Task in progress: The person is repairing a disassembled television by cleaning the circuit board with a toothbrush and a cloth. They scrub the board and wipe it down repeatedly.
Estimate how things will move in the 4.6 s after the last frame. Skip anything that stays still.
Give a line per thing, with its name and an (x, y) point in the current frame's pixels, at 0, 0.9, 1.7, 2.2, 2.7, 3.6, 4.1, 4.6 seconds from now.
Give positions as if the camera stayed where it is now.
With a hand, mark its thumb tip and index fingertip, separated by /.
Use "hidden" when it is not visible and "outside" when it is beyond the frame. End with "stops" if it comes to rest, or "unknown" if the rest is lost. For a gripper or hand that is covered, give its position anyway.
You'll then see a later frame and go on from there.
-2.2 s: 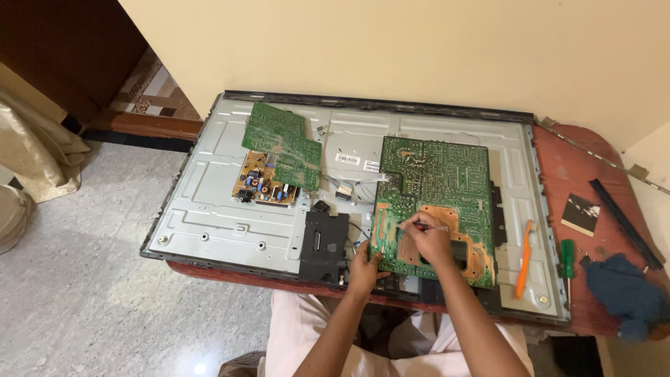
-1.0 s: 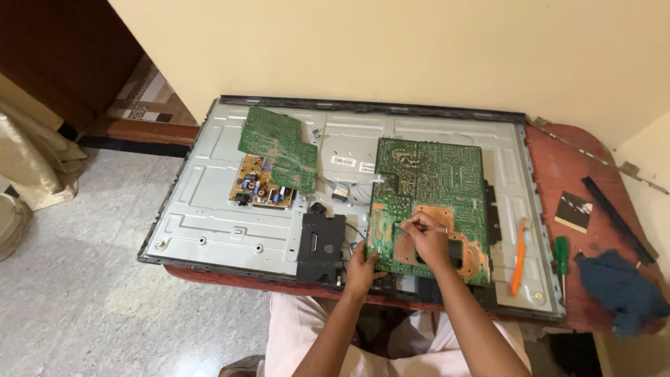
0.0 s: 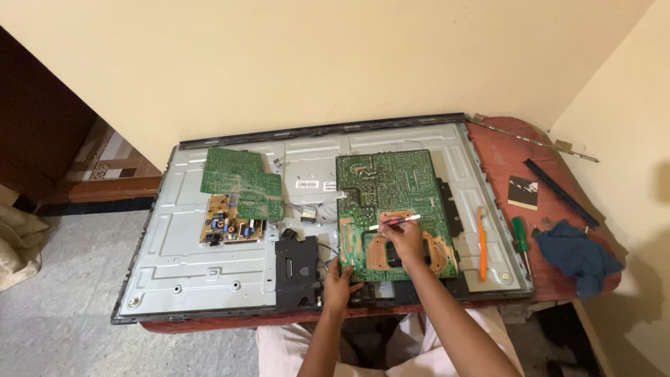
thin metal scraper with red grip: (395, 222) (402, 221) (390, 226) (384, 228) (382, 233) (382, 239) (376, 231) (401, 227)
right hand: (382, 225)/(381, 220) (385, 221)/(389, 220) (377, 227)/(375, 221) (372, 229)/(373, 228) (369, 230)/(369, 229) (369, 233)/(369, 231) (368, 234)/(368, 233) (381, 220)/(380, 218)

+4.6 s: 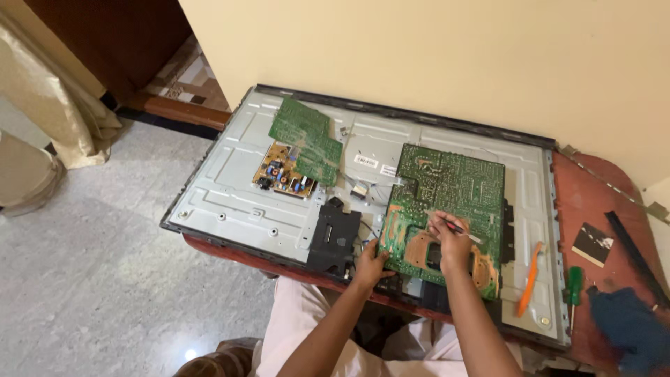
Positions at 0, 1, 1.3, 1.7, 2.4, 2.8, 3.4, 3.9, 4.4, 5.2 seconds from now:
thin metal scraper with red grip: (455, 229) (413, 245) (415, 252) (413, 251) (411, 235) (406, 237) (407, 242) (414, 250) (410, 238) (410, 250)
right hand: (437, 216)/(436, 213) (400, 243)/(402, 240) (399, 244)/(403, 244) (398, 244)/(402, 245) (396, 230)/(399, 229) (393, 234)/(397, 233) (394, 240)/(398, 238) (399, 247)/(403, 247) (396, 236)/(399, 237) (397, 242)/(400, 242)

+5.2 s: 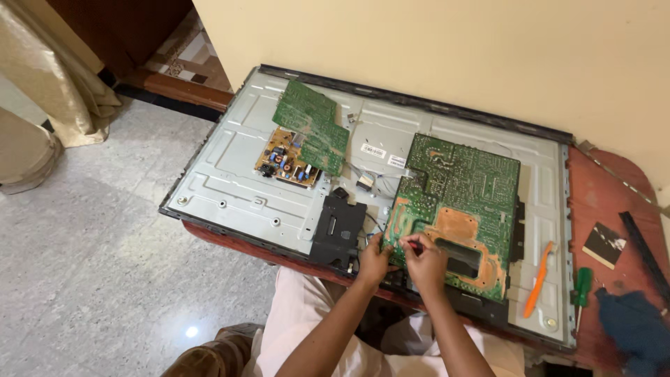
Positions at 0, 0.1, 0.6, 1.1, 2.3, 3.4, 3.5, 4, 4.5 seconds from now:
orange toothbrush: (541, 280) (541, 280) (541, 280) (541, 280) hidden hidden (432, 267) (409, 256) (442, 224)
thin metal scraper with red grip: (416, 246) (418, 232) (416, 233) (414, 238) hidden hidden hidden hidden hidden
left hand: (391, 247)/(388, 233) (390, 248)/(387, 235) (392, 250)/(389, 236) (391, 248)/(388, 234) (367, 233)/(379, 228) (375, 232)/(388, 230) (376, 233)/(389, 231) (375, 232)/(388, 229) (372, 236)/(387, 234)
right hand: (403, 238)/(406, 238) (405, 229)/(405, 229) (406, 231)/(407, 230) (402, 234)/(405, 234) (452, 285)/(453, 266) (498, 276)/(503, 263) (434, 283)/(432, 267) (424, 286)/(415, 260) (432, 248)/(433, 246)

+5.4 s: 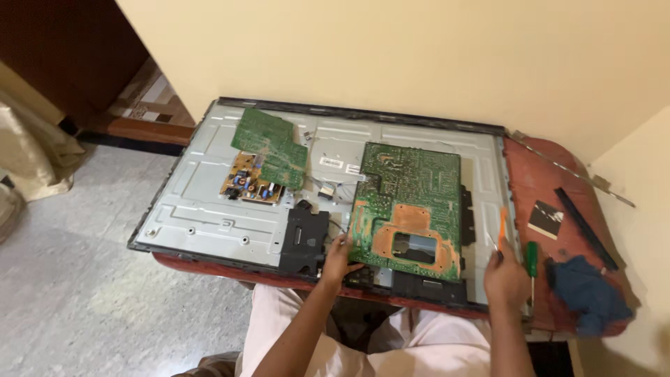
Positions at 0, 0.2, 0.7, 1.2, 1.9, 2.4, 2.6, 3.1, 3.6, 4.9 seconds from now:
orange toothbrush: (501, 237) (489, 244) (476, 244) stops
left hand: (349, 239)/(350, 236) (359, 250)/(350, 235) stops
right hand: (494, 252)/(501, 238) (482, 261)/(489, 246) (448, 255)/(449, 232) (375, 256)/(366, 246) (373, 251)/(367, 239) (383, 256)/(368, 244) (380, 249)/(366, 236) (386, 255)/(371, 241) (385, 258)/(370, 244) (383, 249)/(370, 235)

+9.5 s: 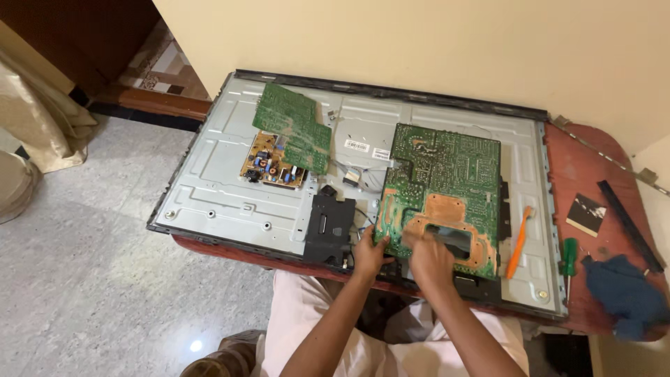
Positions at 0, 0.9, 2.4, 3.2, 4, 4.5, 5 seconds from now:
thin metal scraper with red grip: (410, 238) (411, 244) (414, 222) (409, 228) (411, 219) stops
right hand: (421, 249)/(404, 235) (423, 255)/(407, 242) (414, 232)/(407, 227) (413, 234)/(403, 224) (415, 225)/(406, 215) stops

